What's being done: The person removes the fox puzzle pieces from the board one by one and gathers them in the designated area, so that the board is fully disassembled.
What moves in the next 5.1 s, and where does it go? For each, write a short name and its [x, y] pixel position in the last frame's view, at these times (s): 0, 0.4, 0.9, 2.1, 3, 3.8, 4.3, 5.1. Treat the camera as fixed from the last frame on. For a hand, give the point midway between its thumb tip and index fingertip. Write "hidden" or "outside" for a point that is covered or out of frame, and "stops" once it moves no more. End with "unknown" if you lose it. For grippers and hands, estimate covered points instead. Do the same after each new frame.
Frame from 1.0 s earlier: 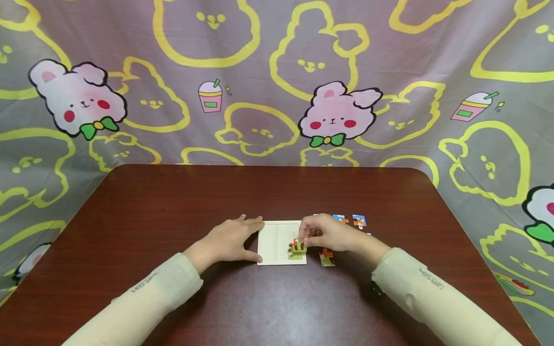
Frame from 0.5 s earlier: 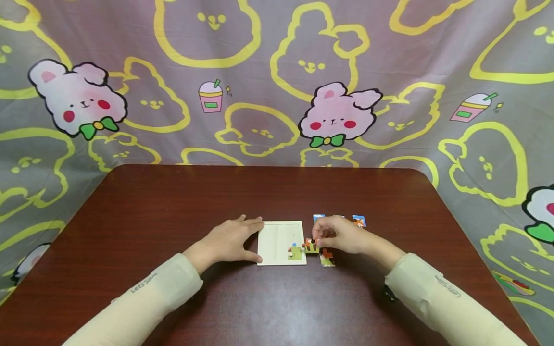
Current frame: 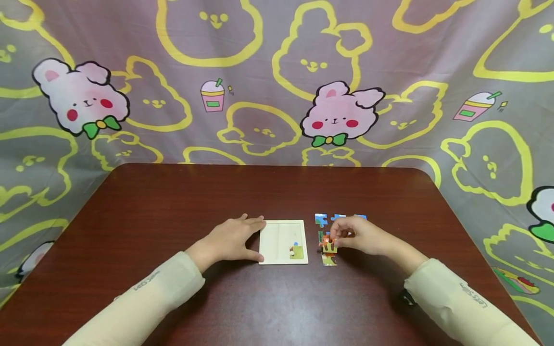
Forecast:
green puzzle piece with fox legs: [329, 247] [344, 250] [350, 257] stops
right hand: [334, 244] [347, 247] [354, 254] [314, 247] [296, 248] [298, 250] [297, 248] [302, 245]

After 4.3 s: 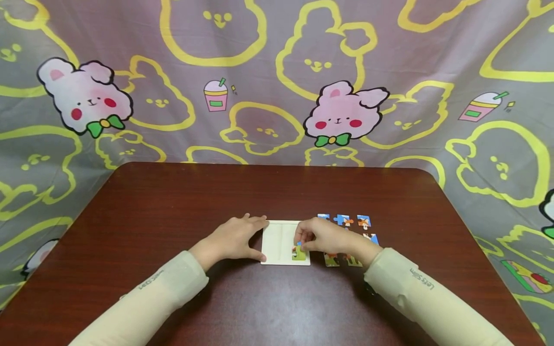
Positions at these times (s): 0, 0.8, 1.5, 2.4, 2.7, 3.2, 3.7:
green corner puzzle piece with blue tab: [299, 253] [304, 251] [330, 251] [369, 247] [376, 251] [376, 256] hidden
right hand: [299, 248] [304, 245] [331, 244] [369, 239] [376, 243] [376, 248] unknown

